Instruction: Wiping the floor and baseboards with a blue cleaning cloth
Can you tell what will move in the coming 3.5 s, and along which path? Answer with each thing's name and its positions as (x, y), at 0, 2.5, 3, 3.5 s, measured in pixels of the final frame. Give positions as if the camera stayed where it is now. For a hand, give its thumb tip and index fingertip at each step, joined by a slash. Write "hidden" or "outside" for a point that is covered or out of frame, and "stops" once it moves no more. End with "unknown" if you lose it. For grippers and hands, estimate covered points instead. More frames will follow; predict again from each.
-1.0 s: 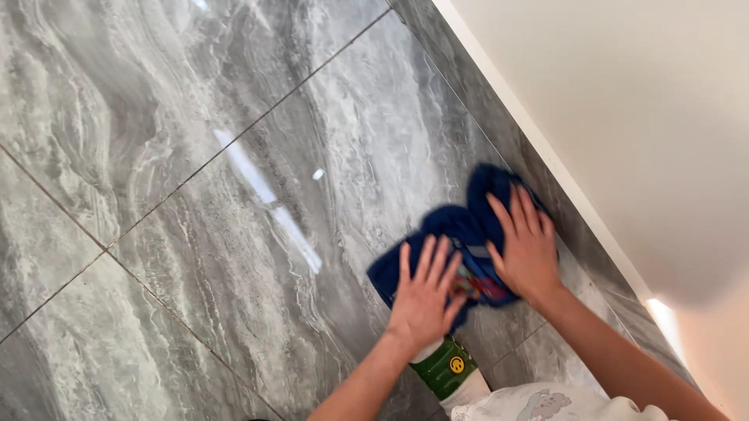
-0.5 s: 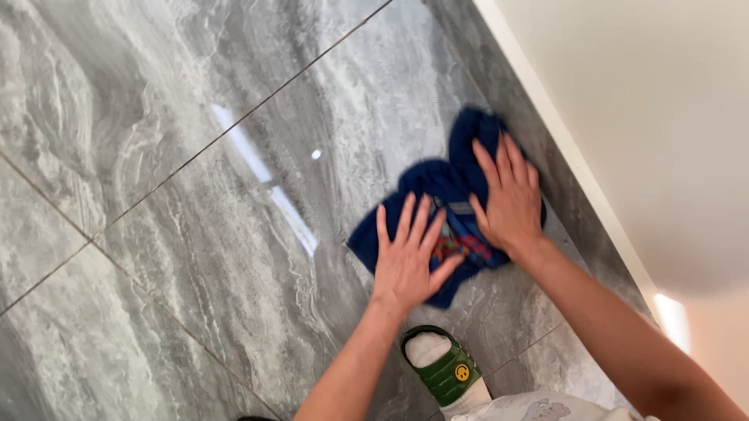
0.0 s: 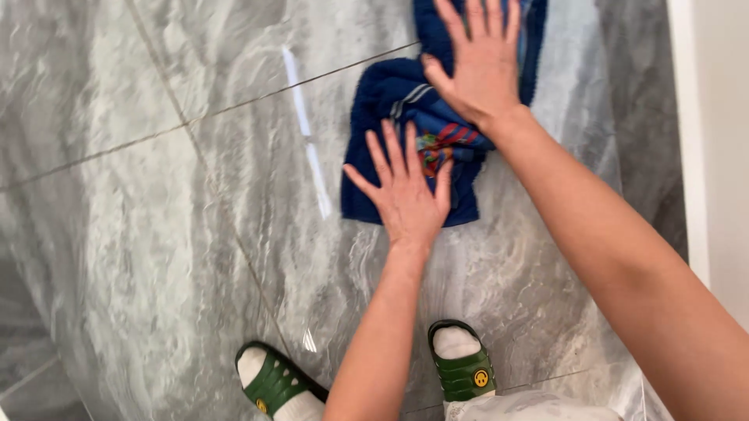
blue cleaning cloth: (442, 108) (129, 341) outside outside
left hand: (450, 161)/(408, 123) (148, 383)/(94, 368) outside outside
right hand: (429, 61)/outside (97, 300)/(114, 278) outside (113, 417)/(89, 384)

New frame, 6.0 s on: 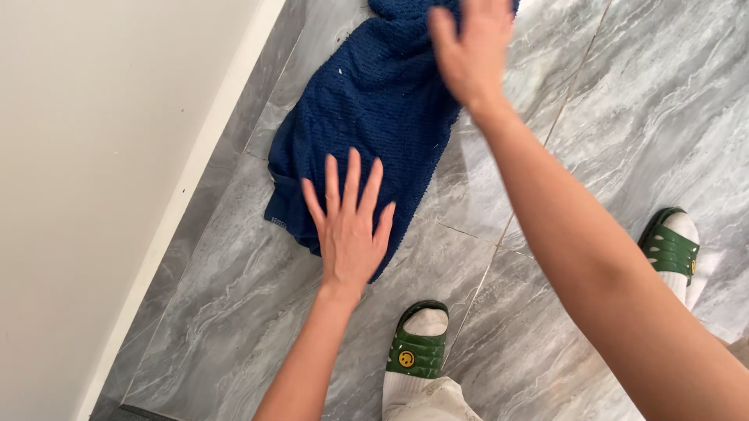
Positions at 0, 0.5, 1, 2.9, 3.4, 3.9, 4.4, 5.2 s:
blue cleaning cloth: (377, 117) (355, 78) (550, 87) outside (696, 347) outside outside (731, 219)
left hand: (392, 207)/(377, 163) (378, 149)/(333, 95) (549, 139)/(537, 86) outside (669, 398)/(673, 357) outside (741, 290)/outside (718, 277)/(731, 219)
right hand: (438, 18)/outside (323, 22)/outside unknown

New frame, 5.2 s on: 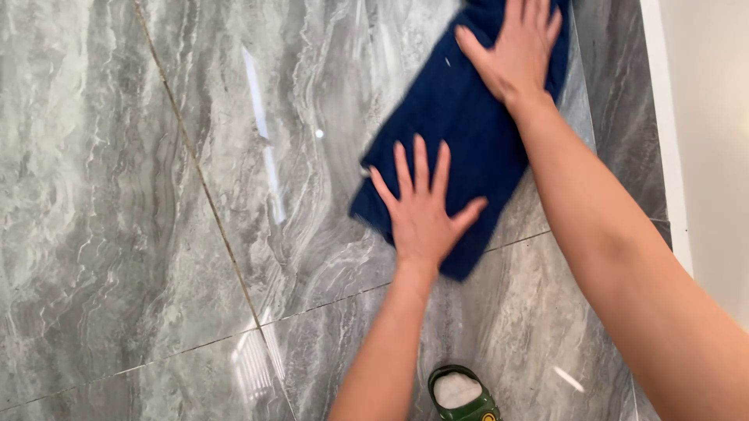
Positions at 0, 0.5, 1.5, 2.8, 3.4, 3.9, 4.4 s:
blue cleaning cloth: (466, 126) (237, 144) outside outside outside outside outside
left hand: (485, 202)/(442, 142) (323, 196)/(245, 172) (492, 53)/outside (77, 112)/outside outside outside outside

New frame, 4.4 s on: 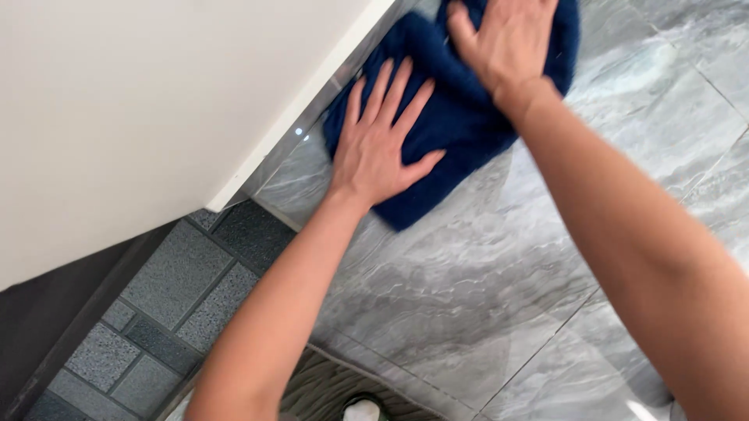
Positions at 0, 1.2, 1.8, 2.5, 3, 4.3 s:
blue cleaning cloth: (454, 103) (356, 261) (313, 253) (385, 207) (539, 258) outside
left hand: (443, 155)/(432, 82) (375, 305)/(350, 267) (368, 281)/(346, 250) (435, 269)/(401, 222) (515, 329)/(509, 263) (739, 157)/outside

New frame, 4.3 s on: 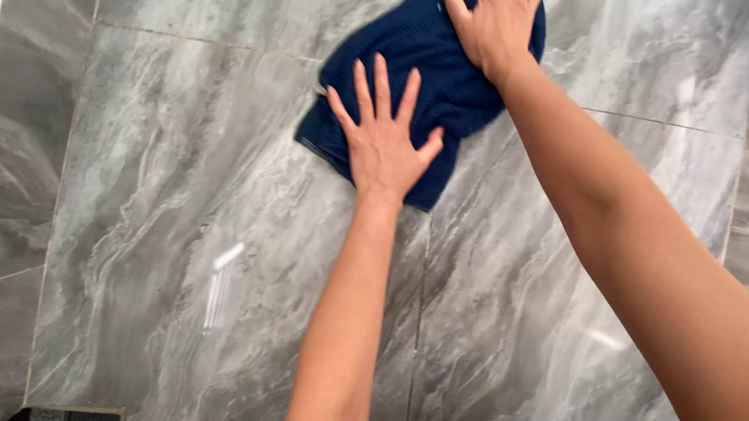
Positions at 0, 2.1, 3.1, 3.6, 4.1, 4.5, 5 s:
blue cleaning cloth: (424, 88) (658, 213) (659, 373) (668, 247) (555, 222) (486, 303) (682, 372)
left hand: (441, 128)/(415, 63) (685, 278)/(694, 216) outside/(645, 385) (683, 295)/(674, 232) (574, 271)/(550, 215) (508, 347)/(470, 312) (627, 419)/(640, 370)

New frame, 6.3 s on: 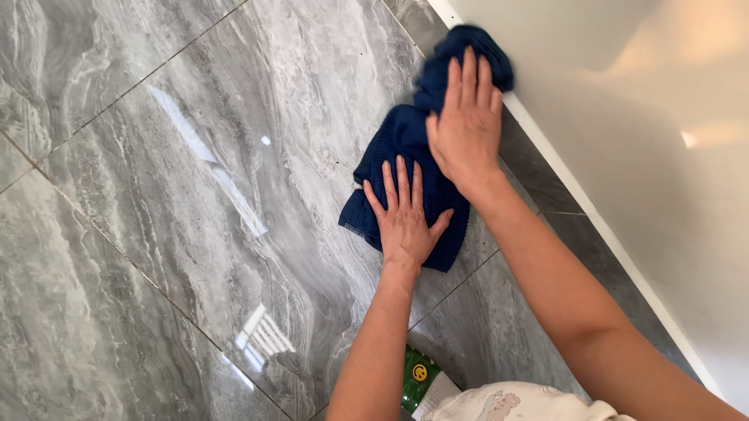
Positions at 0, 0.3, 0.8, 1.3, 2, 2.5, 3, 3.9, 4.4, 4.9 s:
blue cleaning cloth: (421, 146) (405, 140) (470, 230) (431, 196) (397, 181) (356, 174) (354, 137) (299, 296) (244, 361) outside
left hand: (453, 213)/(414, 162) (452, 211)/(411, 162) (457, 277)/(450, 233) (447, 251)/(428, 216) (440, 254)/(404, 206) (398, 234)/(368, 204) (407, 194)/(368, 161) (359, 332)/(331, 315) (295, 399)/(267, 369) outside
right hand: (427, 108)/(454, 53) (390, 62)/(410, 4) (508, 232)/(532, 188) (437, 154)/(456, 110) (377, 121)/(428, 65) (334, 124)/(315, 82) (324, 65)/(334, 44) (290, 279)/(244, 263) (236, 375)/(178, 326) outside

